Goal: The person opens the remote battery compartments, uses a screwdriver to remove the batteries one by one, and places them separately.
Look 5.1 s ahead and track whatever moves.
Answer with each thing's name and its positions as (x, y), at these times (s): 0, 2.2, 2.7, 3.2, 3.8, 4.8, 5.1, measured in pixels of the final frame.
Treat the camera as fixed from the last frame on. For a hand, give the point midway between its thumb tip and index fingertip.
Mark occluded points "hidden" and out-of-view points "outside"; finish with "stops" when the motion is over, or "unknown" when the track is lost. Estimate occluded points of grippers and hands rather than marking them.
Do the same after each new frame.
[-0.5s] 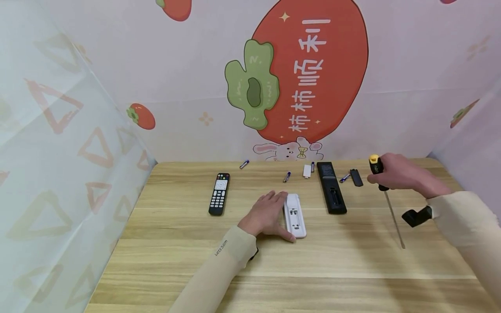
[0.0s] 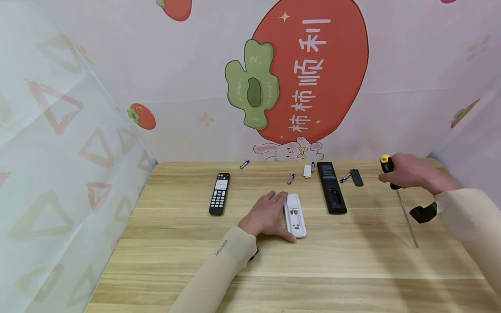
screwdriver with black and yellow handle: (398, 195) hidden hidden (398, 206) stops

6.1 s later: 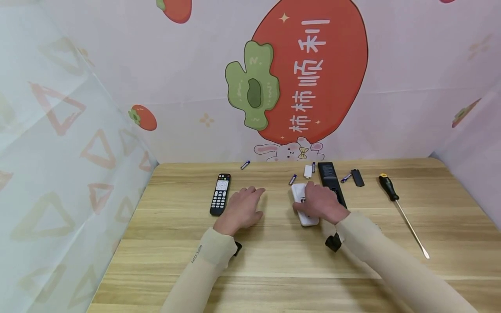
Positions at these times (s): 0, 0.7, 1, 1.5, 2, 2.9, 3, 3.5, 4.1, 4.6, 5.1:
small black remote with white buttons: (220, 195) (220, 195) (220, 195) (220, 195) (220, 195) (222, 195) (222, 195) (222, 195) (235, 197) (253, 205) (273, 215)
left hand: (259, 201) (258, 202) (258, 201) (254, 198) (235, 187) (218, 195) (218, 196) (217, 197) (233, 199) (252, 207) (273, 218)
right hand: (298, 202) (304, 199) (306, 197) (312, 200) (320, 208) (325, 211) (325, 211) (325, 213) (323, 213) (320, 216) (315, 218)

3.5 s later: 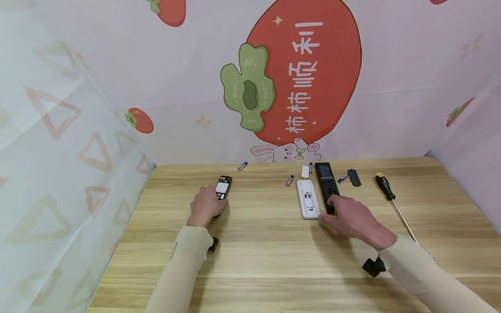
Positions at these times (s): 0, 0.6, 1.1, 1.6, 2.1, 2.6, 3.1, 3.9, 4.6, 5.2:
small black remote with white buttons: (219, 197) (233, 198) (251, 206) (270, 216) (284, 227) (290, 236) stops
left hand: (215, 199) (231, 200) (249, 208) (270, 219) (283, 231) (287, 239) (288, 240) (283, 239) (283, 240) (288, 237)
right hand: (322, 213) (319, 213) (317, 216) (312, 218) (306, 224) (307, 231) (307, 235) (307, 239) (304, 240) (302, 240)

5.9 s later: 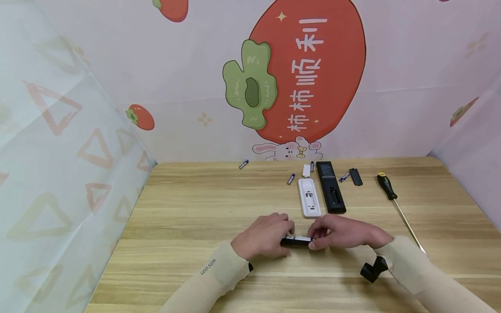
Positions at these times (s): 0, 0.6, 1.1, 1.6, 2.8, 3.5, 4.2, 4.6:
small black remote with white buttons: (292, 241) (292, 238) (293, 238) (293, 237) (294, 238) (287, 229) (278, 220) (281, 221)
left hand: (287, 246) (284, 243) (284, 242) (284, 243) (287, 242) (279, 235) (276, 226) (281, 227)
right hand: (307, 245) (306, 242) (304, 240) (305, 241) (304, 237) (307, 219) stops

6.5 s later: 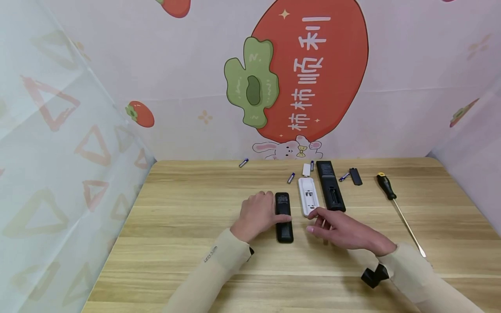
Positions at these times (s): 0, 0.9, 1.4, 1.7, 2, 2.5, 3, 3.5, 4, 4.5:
left hand: (278, 213) (281, 222) stops
right hand: (305, 225) (306, 227) (306, 227) (309, 225) (322, 208) (360, 181) (384, 185) (383, 194) stops

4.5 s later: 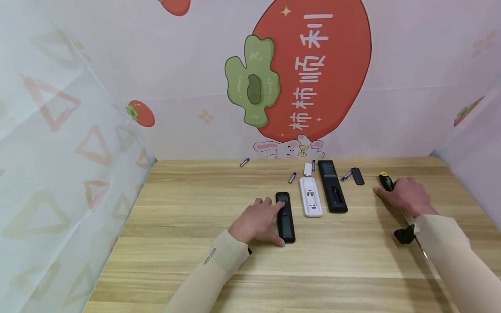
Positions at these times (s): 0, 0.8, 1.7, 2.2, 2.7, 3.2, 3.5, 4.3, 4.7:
screwdriver with black and yellow handle: (399, 205) (398, 206) (374, 196) (361, 189) (353, 184) (343, 183) (335, 182) (315, 185) (313, 185)
right hand: (385, 193) (385, 193) (364, 174) (359, 170) (357, 169) (350, 167) (343, 167) (323, 171) (321, 172)

